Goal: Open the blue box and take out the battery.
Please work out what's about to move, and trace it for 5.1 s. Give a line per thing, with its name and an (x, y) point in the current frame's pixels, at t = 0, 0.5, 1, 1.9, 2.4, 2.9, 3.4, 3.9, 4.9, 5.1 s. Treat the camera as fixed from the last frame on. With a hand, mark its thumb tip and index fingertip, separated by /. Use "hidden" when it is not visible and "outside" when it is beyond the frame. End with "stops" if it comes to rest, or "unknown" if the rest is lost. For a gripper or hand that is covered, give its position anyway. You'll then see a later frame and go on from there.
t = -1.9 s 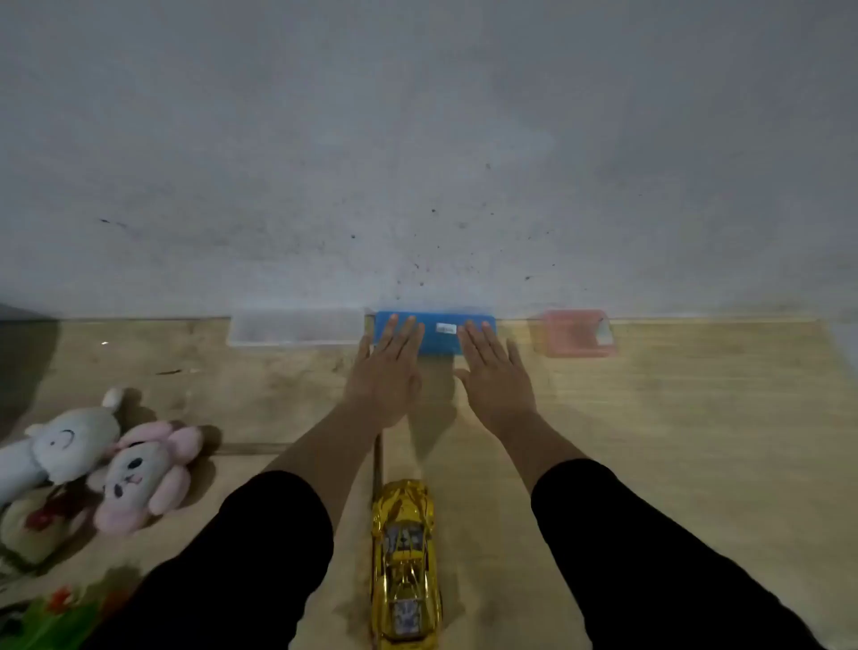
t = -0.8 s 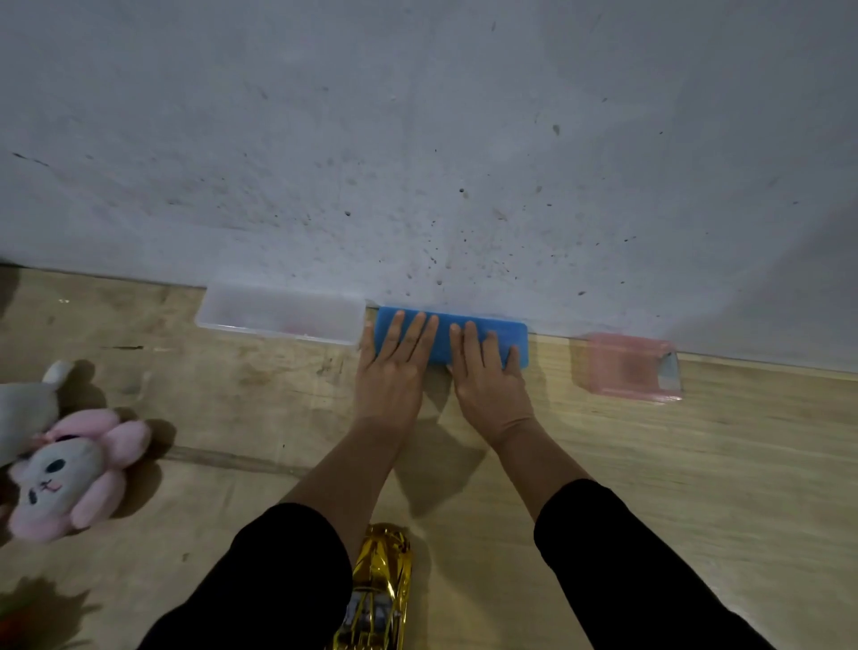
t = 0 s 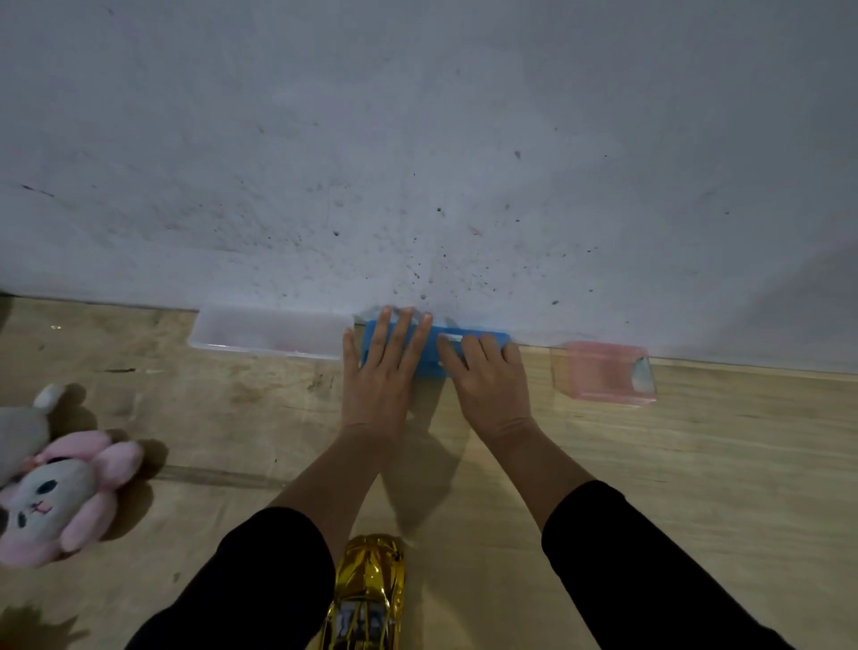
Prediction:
bunch of blue batteries: hidden (497, 350) (494, 350) hidden hidden hidden (462, 415) stops
left hand: (390, 373)/(417, 309) (392, 370)/(403, 305) (413, 368)/(404, 305) (411, 366)/(407, 306) (408, 365)/(406, 308) (407, 367)/(407, 307) (401, 396)/(399, 345) (419, 386)/(416, 339) (406, 384)/(409, 334) (346, 375)/(348, 330)
right hand: (460, 354)/(451, 334) (452, 383)/(461, 339) (456, 388)/(469, 356) (445, 395)/(445, 346) (441, 391)/(441, 359) (445, 377)/(445, 342) (457, 382)/(470, 342) (450, 378)/(465, 352) (445, 385)/(457, 355) (415, 372)/(426, 332)

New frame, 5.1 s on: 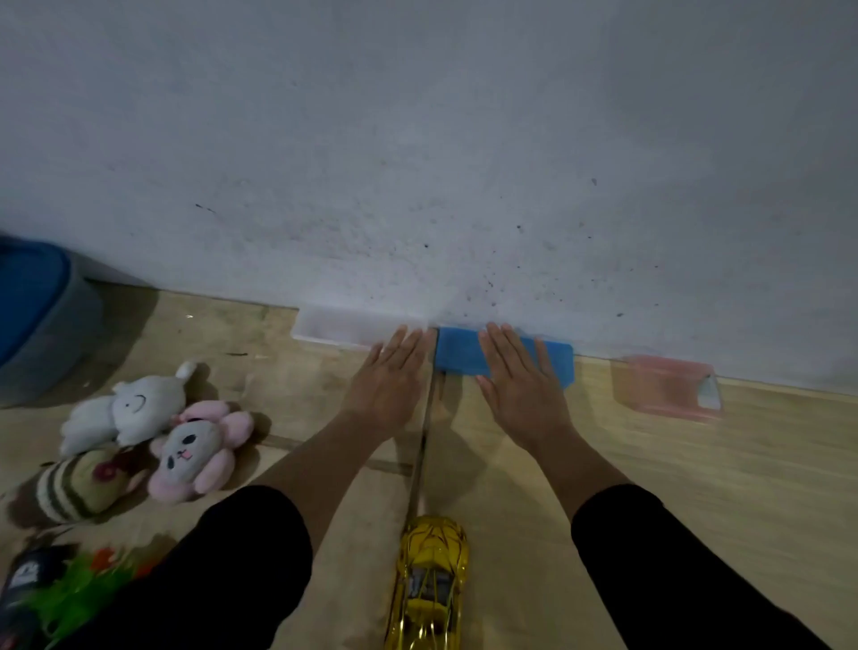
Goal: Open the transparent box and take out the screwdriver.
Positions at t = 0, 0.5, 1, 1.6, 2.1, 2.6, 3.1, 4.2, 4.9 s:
red and clear screwdriver: hidden hidden hidden hidden hidden (362, 346) hidden (328, 332) hidden
left hand: (421, 370)/(423, 330) (319, 334)/(331, 306) (313, 352)/(331, 336) (314, 344)/(332, 327) (315, 344)/(332, 325) (311, 363)/(317, 291) (318, 347)/(316, 275) (318, 360)/(297, 285) (415, 500)/(381, 370)
right hand: (482, 371)/(492, 337) (375, 363)/(382, 334) (378, 379)/(379, 324) (371, 353)/(376, 321) (374, 360)/(376, 317) (389, 343)/(361, 292) (344, 359)/(338, 316) (373, 354)/(336, 306) (452, 466)/(494, 395)

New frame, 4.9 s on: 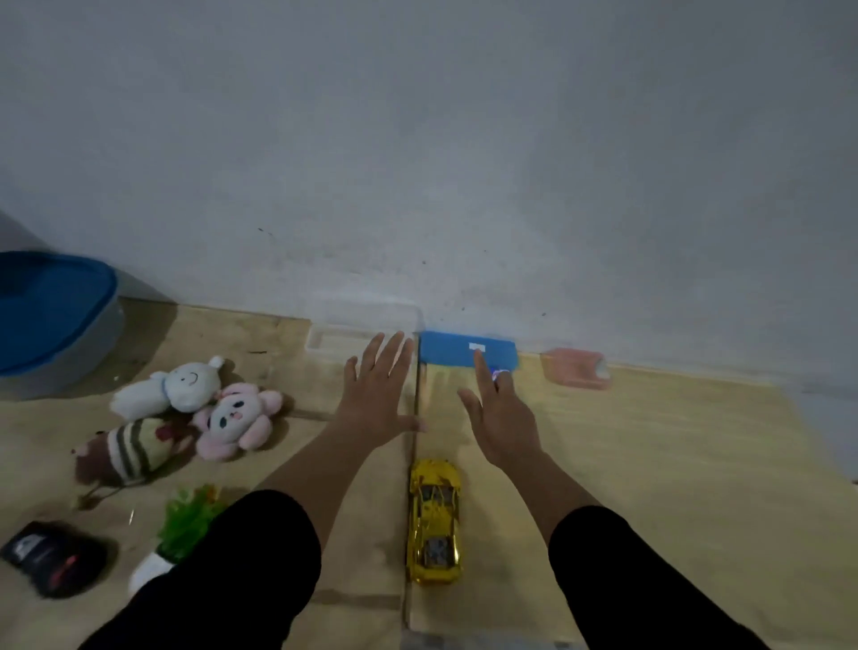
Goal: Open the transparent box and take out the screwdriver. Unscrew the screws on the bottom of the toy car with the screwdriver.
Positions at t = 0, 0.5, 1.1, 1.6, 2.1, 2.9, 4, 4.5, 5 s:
gold toy car: (434, 520) (434, 520) (436, 516) (435, 510) (446, 424) (418, 391) (488, 463) (449, 472) (432, 486)
left hand: (433, 420)/(407, 334) (477, 555)/(439, 459) (479, 534)/(438, 456) (468, 519)/(433, 460) (498, 441)/(453, 363) (408, 370)/(421, 326) (515, 502)/(494, 433) (472, 512)/(454, 447) (450, 523)/(433, 460)
right hand: (460, 387)/(480, 348) (485, 521)/(499, 498) (474, 503)/(479, 473) (468, 501)/(461, 457) (469, 402)/(469, 353) (429, 356)/(432, 315) (512, 432)/(507, 403) (507, 457)/(505, 430) (502, 489)/(491, 464)

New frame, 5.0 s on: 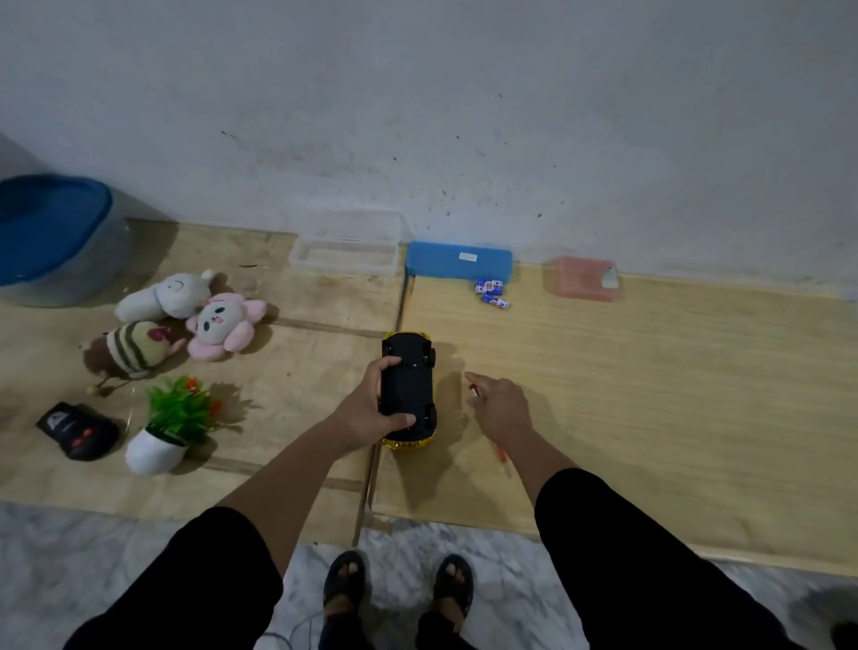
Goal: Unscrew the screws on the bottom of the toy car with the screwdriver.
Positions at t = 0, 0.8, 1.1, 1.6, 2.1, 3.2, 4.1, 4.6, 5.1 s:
gold toy car: (408, 390) (408, 366) (397, 368) (389, 363) (393, 363) (387, 340) (382, 343) stops
red and clear screwdriver: (489, 426) (454, 302) (438, 305) (423, 301) (426, 299) (373, 268) (360, 268) (347, 273) (349, 275)
left hand: (411, 420)/(400, 363) (409, 403)/(409, 330) (394, 409)/(399, 334) (386, 403)/(393, 329) (386, 403)/(396, 331) (384, 373)/(389, 310) (374, 371)/(383, 315) (370, 373)/(382, 315) (369, 376)/(382, 318)
right hand: (475, 394)/(467, 371) (472, 270)/(511, 237) (458, 273)/(486, 240) (450, 270)/(478, 238) (450, 266)/(475, 234) (406, 239)/(398, 218) (397, 235)/(392, 213) (379, 234)/(375, 223) (372, 235)/(375, 222)

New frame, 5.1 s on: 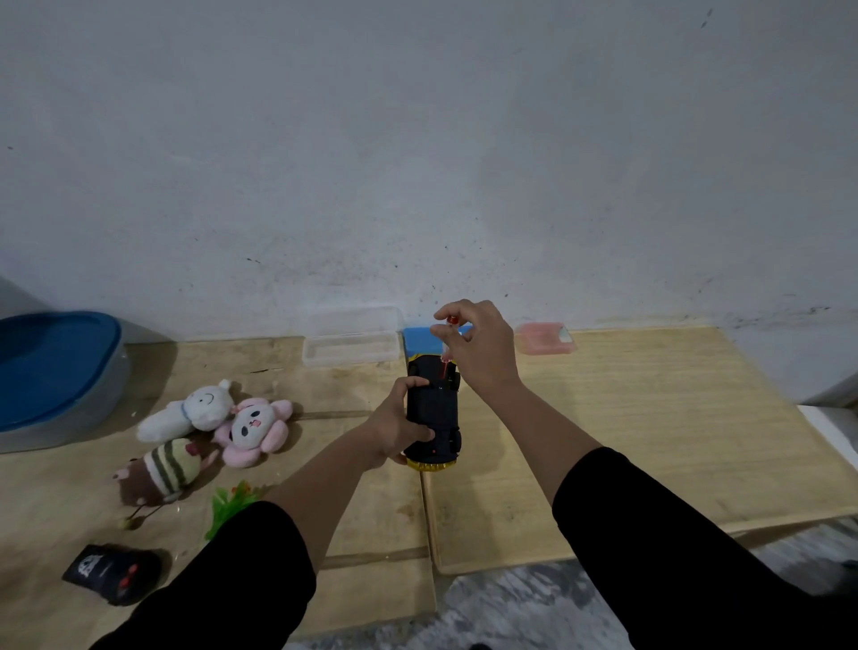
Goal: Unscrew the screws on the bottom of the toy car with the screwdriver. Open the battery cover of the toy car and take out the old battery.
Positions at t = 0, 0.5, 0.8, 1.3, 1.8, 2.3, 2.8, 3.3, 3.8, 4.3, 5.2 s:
gold toy car: (433, 411) (429, 408) (430, 406) (432, 406) (453, 427) (458, 447) (464, 445) (490, 431) (488, 433) (492, 425) (447, 410)
red and clear screwdriver: (449, 350) (446, 342) (448, 337) (450, 334) (515, 463) (521, 496) (517, 488) stops
black battery cover: (433, 411) (433, 411) (433, 411) (433, 411) (433, 411) (433, 411) (433, 411) (516, 419) (578, 454) (563, 459) (563, 459)
left hand: (430, 438)/(429, 388) (426, 435)/(426, 386) (427, 434)/(429, 385) (428, 432)/(432, 384) (455, 451)/(450, 405) (462, 469)/(452, 426) (471, 466)/(457, 425) (497, 450)/(480, 406) (495, 453)/(477, 406) (501, 445)/(479, 394) (451, 441)/(438, 372)
right hand: (436, 322)/(435, 313) (449, 316)/(441, 296) (448, 308)/(441, 288) (455, 310)/(467, 269) (499, 425)/(513, 399) (496, 457)/(502, 428) (492, 412)/(484, 392) (493, 417)/(485, 375) (569, 446)/(556, 436) (538, 419)/(526, 406) (470, 407)/(454, 395)

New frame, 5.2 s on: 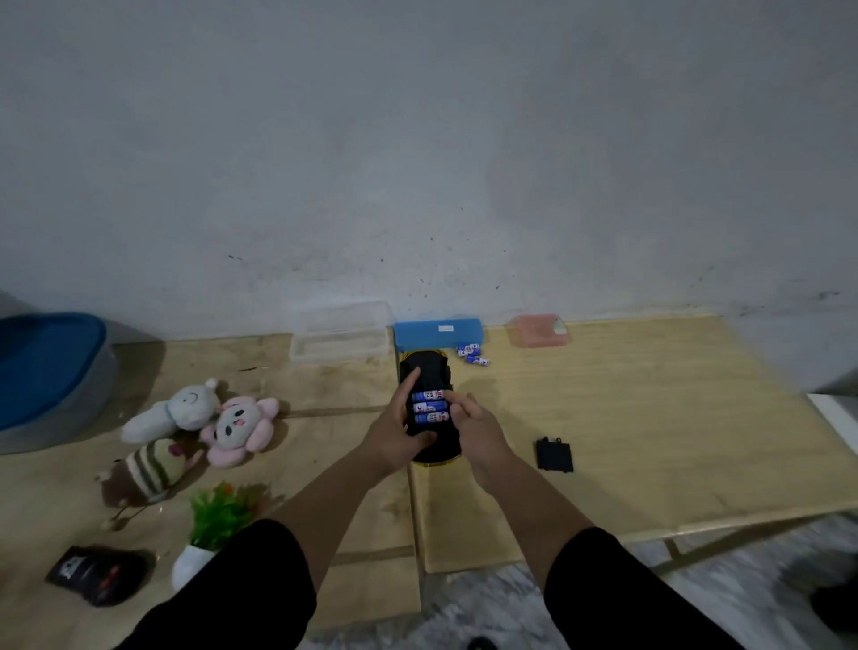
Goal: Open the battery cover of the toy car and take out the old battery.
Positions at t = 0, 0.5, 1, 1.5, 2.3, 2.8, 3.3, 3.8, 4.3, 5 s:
gold toy car: (430, 407) (419, 413) (414, 409) (414, 404) (443, 378) (456, 369) (467, 386) (432, 349) (426, 347) (436, 358)
blue AA battery: (428, 395) (428, 395) (431, 394) (444, 375) hidden hidden hidden (473, 343) (472, 368) hidden
blue AA battery: (429, 406) (429, 406) (429, 406) (429, 406) (429, 406) (446, 377) (450, 388) (483, 345) hidden hidden
blue AA battery: (430, 418) (430, 418) (430, 418) (430, 418) (430, 418) (430, 418) (430, 418) (430, 418) (430, 418) (438, 371)
left hand: (435, 439)/(421, 368) (422, 443)/(412, 371) (416, 440)/(406, 368) (414, 432)/(406, 361) (451, 405)/(433, 333) (464, 398)/(445, 320) (472, 413)/(456, 339) (448, 379)/(406, 306) (445, 383)/(406, 305) (447, 391)/(423, 306)
right hand: (453, 404)/(437, 391) (440, 407)/(440, 388) (437, 407)/(433, 388) (440, 364)/(438, 367) (451, 377)/(429, 370) (465, 370)/(438, 359) (469, 387)/(447, 368) (467, 338)/(469, 343) (449, 363)/(438, 352) (446, 357)/(444, 340)

